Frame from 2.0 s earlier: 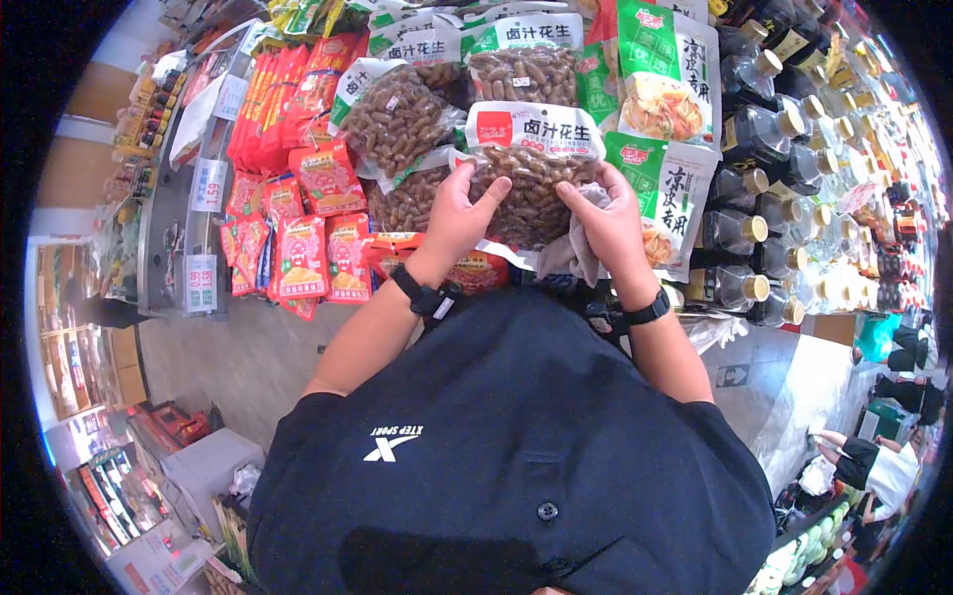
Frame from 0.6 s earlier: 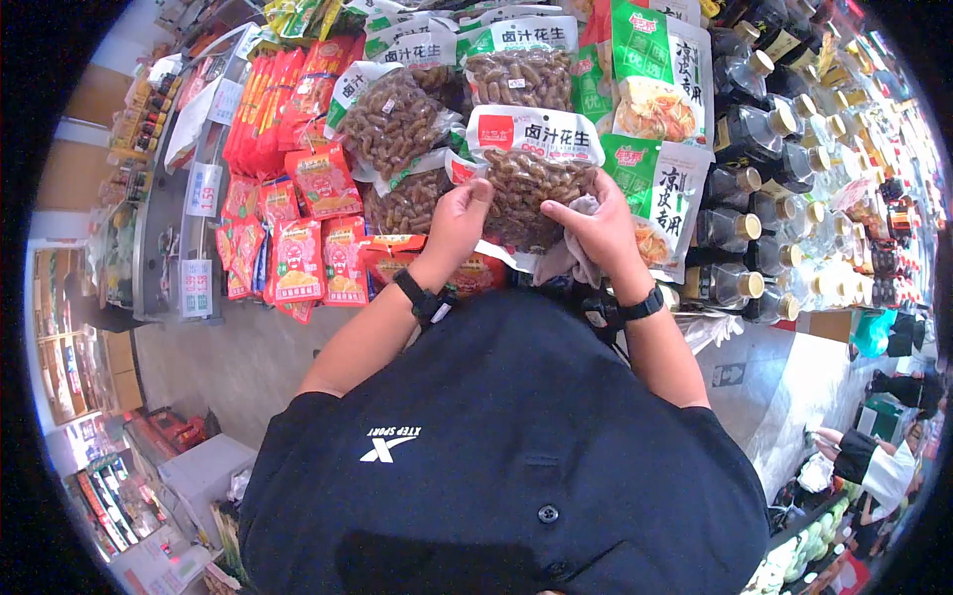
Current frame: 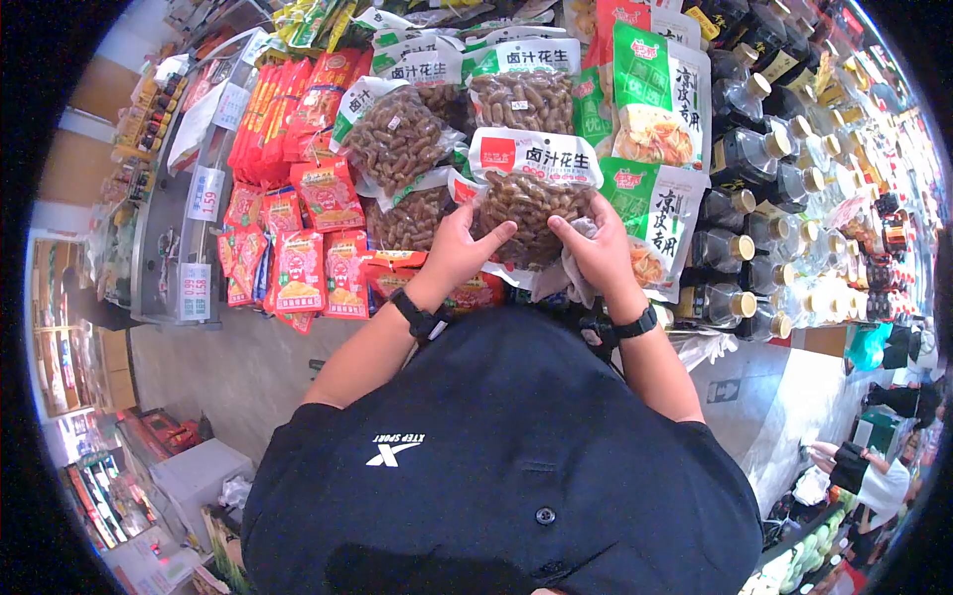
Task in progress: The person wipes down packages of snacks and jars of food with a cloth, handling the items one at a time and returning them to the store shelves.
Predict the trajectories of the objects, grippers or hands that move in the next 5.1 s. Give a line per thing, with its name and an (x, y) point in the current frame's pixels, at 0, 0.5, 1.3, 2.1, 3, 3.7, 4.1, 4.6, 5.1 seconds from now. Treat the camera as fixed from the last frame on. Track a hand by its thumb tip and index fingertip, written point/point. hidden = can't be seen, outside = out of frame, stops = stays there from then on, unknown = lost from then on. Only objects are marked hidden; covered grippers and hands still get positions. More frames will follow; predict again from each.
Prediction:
peanut bag with red and white top: (530, 204) (555, 186) (502, 223) (494, 248) (527, 240) (536, 243) (513, 243) (497, 244) (480, 235)
grey cloth: (572, 266) (589, 259) (563, 280) (549, 263) (576, 287) (575, 253) (578, 270) (540, 271) (517, 280)
left hand: (514, 225)/(497, 194) (511, 249)/(502, 218) (516, 311)/(518, 286) (456, 245)/(447, 228) (491, 249)/(509, 227) (507, 247)/(520, 228) (461, 248)/(452, 227) (447, 276)/(437, 249) (308, 201)/(277, 184)
right hand: (551, 219)/(565, 188) (576, 213)/(589, 185) (539, 242)/(543, 219) (543, 267)/(545, 251) (550, 248)/(549, 209) (569, 246)/(566, 223) (553, 246)/(565, 212) (520, 266)/(521, 219) (500, 259)/(512, 208)

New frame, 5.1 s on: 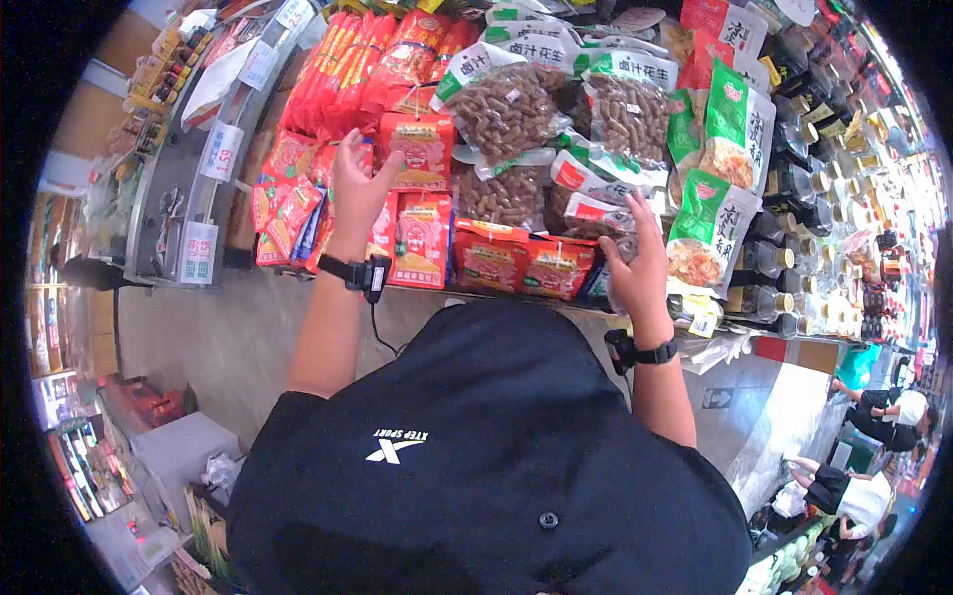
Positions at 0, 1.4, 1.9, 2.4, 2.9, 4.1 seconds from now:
grey cloth: (621, 262) (460, 247) (469, 257) (465, 254) (454, 245) (452, 246)
bunch of red, blue and yellow snack packets: (415, 152) (424, 185) (434, 187) (423, 229) (416, 192) (416, 216)
left hand: (402, 153)/(360, 131) (394, 159)/(411, 154) (387, 184)/(383, 134) (409, 191)/(402, 145) (401, 176)/(407, 172) (391, 225)/(395, 212)
right hand: (605, 241)/(626, 197) (433, 196)/(453, 170) (456, 185)/(460, 172) (447, 187)/(439, 180) (444, 194)/(437, 182) (424, 218)/(442, 186)

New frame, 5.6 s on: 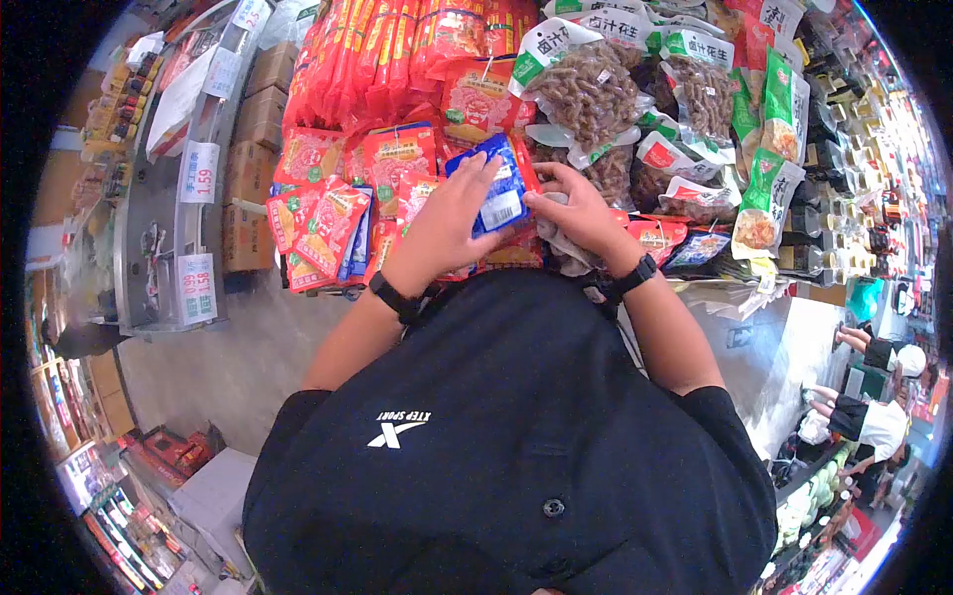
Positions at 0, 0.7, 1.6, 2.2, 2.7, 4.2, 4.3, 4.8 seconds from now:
bunch of red, blue and yellow snack packets: (496, 189) (481, 168) (490, 172) (520, 203) (520, 186) (510, 192) stops
left hand: (505, 228)/(501, 162) (432, 124)/(415, 110) (436, 99)/(422, 83) (481, 161)/(478, 167) (506, 207)/(500, 192) (476, 208)/(477, 167) (479, 211)/(474, 153) (491, 215)/(503, 160)
right hand: (522, 199)/(530, 171) (522, 202)/(532, 168) (517, 218)/(514, 182) (538, 202)/(536, 168) (541, 185)/(545, 162) (541, 183)/(554, 150) (544, 183)/(553, 150) (557, 189)/(545, 151)

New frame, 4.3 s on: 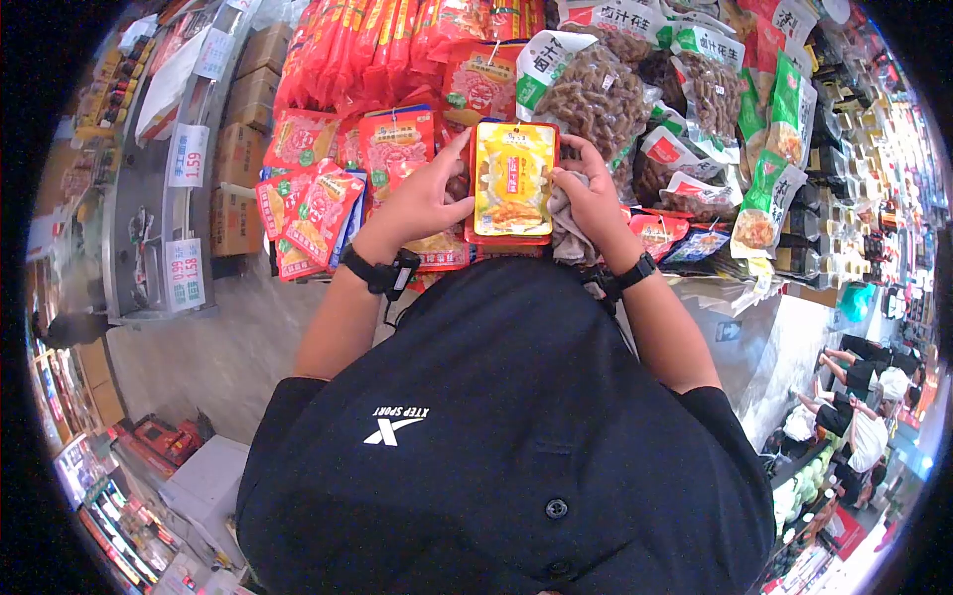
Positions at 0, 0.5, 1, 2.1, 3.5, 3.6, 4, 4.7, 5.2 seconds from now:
bunch of red, blue and yellow snack packets: (512, 181) (516, 183) (509, 188) (506, 200) (510, 198) (509, 196) (507, 182) stops
left hand: (478, 200)/(475, 139) (491, 204)/(505, 148) (488, 164)/(486, 135) (453, 205)/(499, 170) (512, 255)/(550, 198) (510, 251)/(547, 196) (491, 193)/(499, 139) (481, 151)/(463, 93) (468, 146)/(442, 105)
right hand: (547, 173)/(557, 140) (560, 180)/(549, 141) (552, 178)/(553, 145) (540, 182)/(546, 158) (555, 179)/(542, 164) stops

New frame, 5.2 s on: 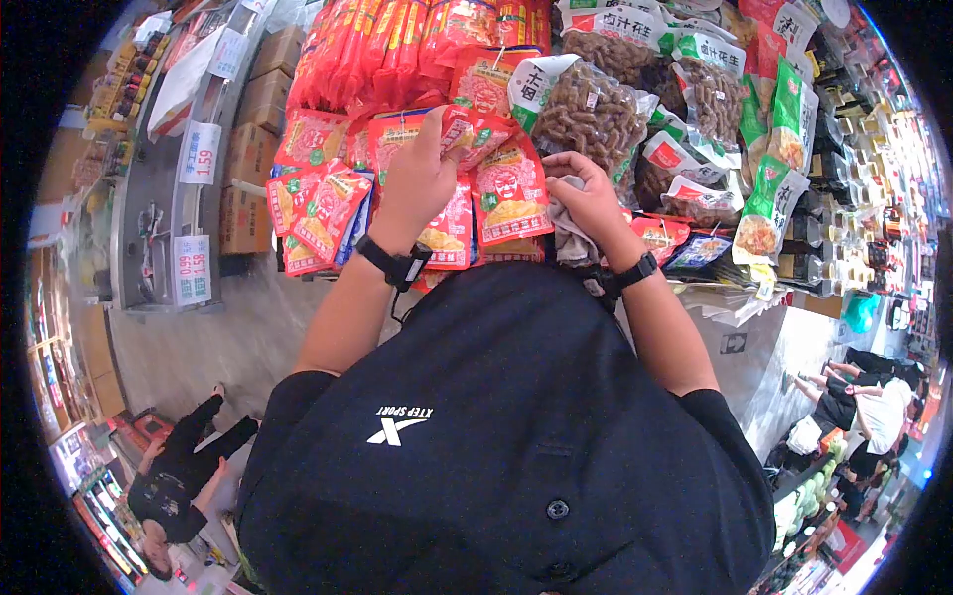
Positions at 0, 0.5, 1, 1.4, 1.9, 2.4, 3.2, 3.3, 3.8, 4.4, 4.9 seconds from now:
grey cloth: (572, 226) (572, 228) (571, 227) (571, 227) (569, 226) (570, 227) (673, 225) (670, 231) (707, 237) (706, 241) (735, 255)
left hand: (472, 147)/(448, 107) (484, 158)/(461, 143) (491, 155)/(460, 148) (486, 151)/(460, 145) (475, 165)/(456, 153) (496, 238)/(529, 178) (550, 243)/(549, 182) (571, 244)/(570, 192) (642, 259)/(658, 216) (651, 249)/(661, 209) (650, 248)/(659, 210)
right hand: (545, 183)/(542, 166) (542, 185)/(542, 167) (542, 184)/(542, 168) (543, 183)/(541, 167) (543, 183)/(543, 168) (546, 182)/(545, 163) (663, 214)/(684, 189) (657, 220)/(669, 199) (717, 220)/(728, 209) (711, 234)/(718, 224) (736, 243)/(746, 237)

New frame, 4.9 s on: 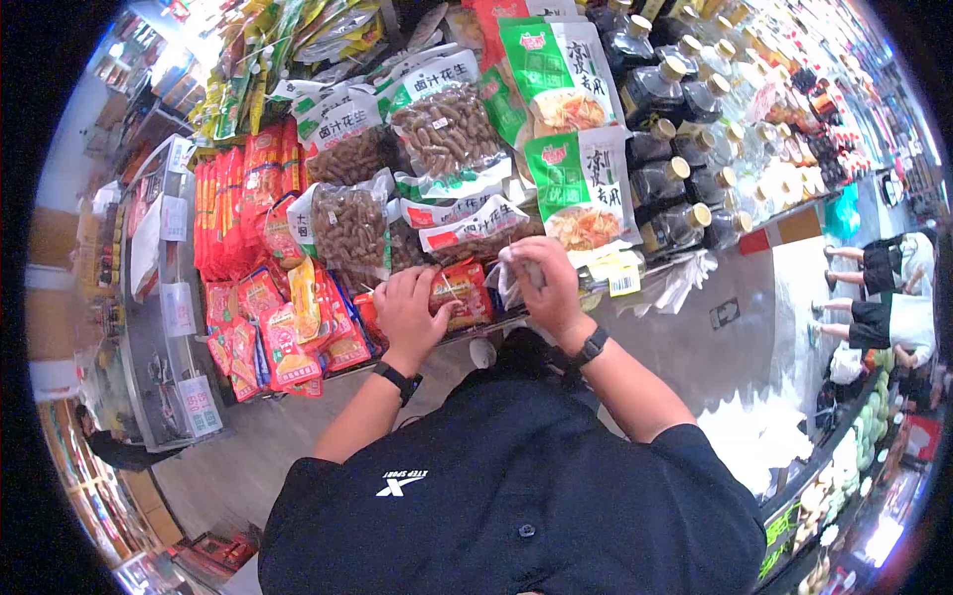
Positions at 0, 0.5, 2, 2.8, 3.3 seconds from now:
grey cloth: (512, 278) (591, 315) (792, 188) (794, 181) (785, 151)
left hand: (451, 304)/(433, 269) (460, 304)/(433, 266) (813, 246)/(813, 239) (817, 217)/(817, 208) (811, 200)/(811, 173)
right hand: (513, 263)/(515, 252) (578, 298)/(581, 283) (790, 201)/(791, 183) (795, 196)/(794, 180) (787, 171)/(782, 159)

